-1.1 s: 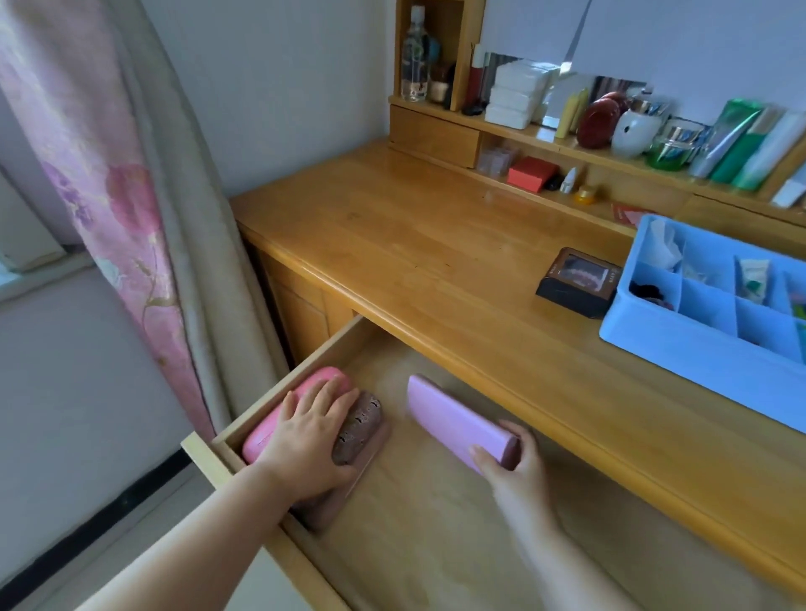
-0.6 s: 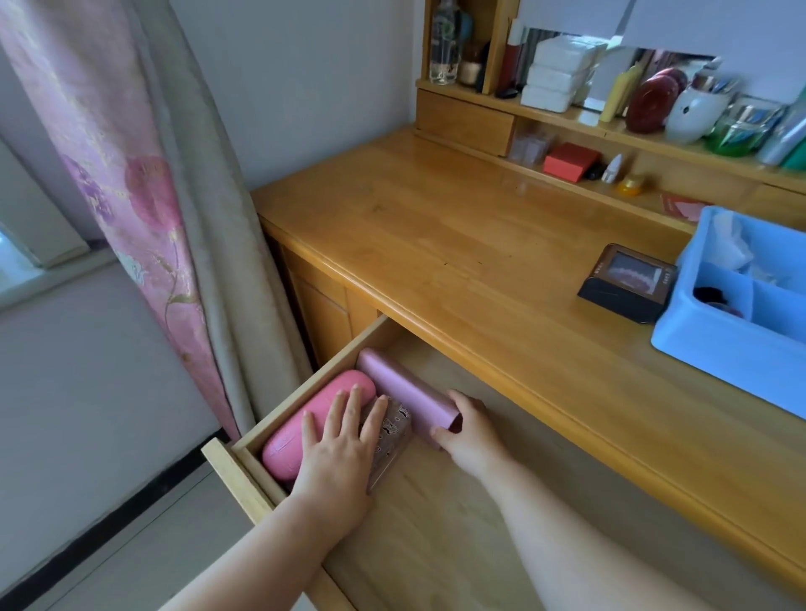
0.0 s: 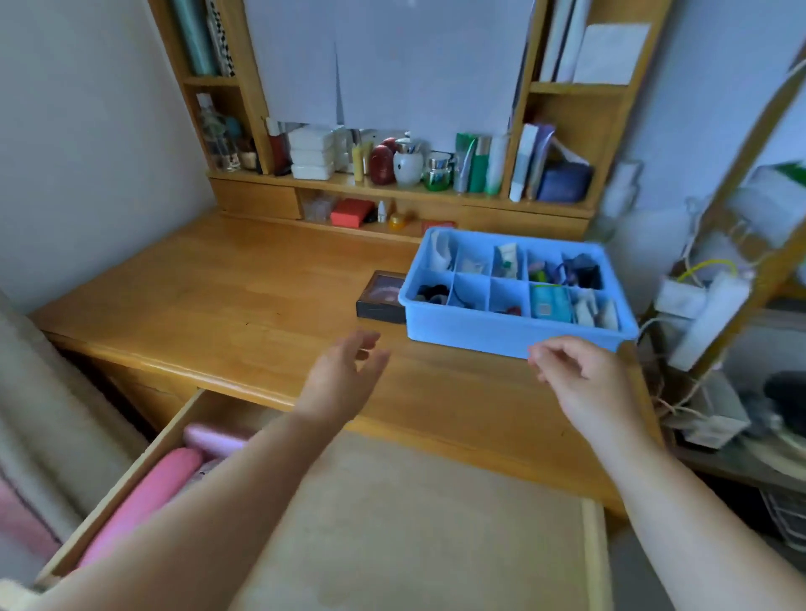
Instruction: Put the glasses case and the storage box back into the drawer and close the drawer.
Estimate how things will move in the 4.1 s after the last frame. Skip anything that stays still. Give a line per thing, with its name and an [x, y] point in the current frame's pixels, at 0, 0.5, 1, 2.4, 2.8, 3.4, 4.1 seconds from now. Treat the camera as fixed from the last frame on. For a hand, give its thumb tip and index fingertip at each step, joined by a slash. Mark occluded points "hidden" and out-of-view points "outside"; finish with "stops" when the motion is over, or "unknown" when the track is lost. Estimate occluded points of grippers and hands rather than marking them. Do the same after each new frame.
blue divided storage box: [514, 292] [504, 301] [491, 406] [463, 508] stops
small brown box with clear lid: [384, 296] [384, 296] [384, 296] [384, 296] [384, 296] [417, 319] outside
left hand: [385, 348]/[381, 333] [416, 270]/[422, 279] [336, 360]/[346, 373] [352, 456]/[347, 445] [381, 348]/[363, 326] [421, 348]/[400, 304] outside/[473, 602]
right hand: [535, 351]/[528, 361] [623, 295]/[615, 306] [698, 460]/[684, 460] [583, 547]/[585, 552] [539, 422]/[528, 409] [526, 438]/[516, 398] outside

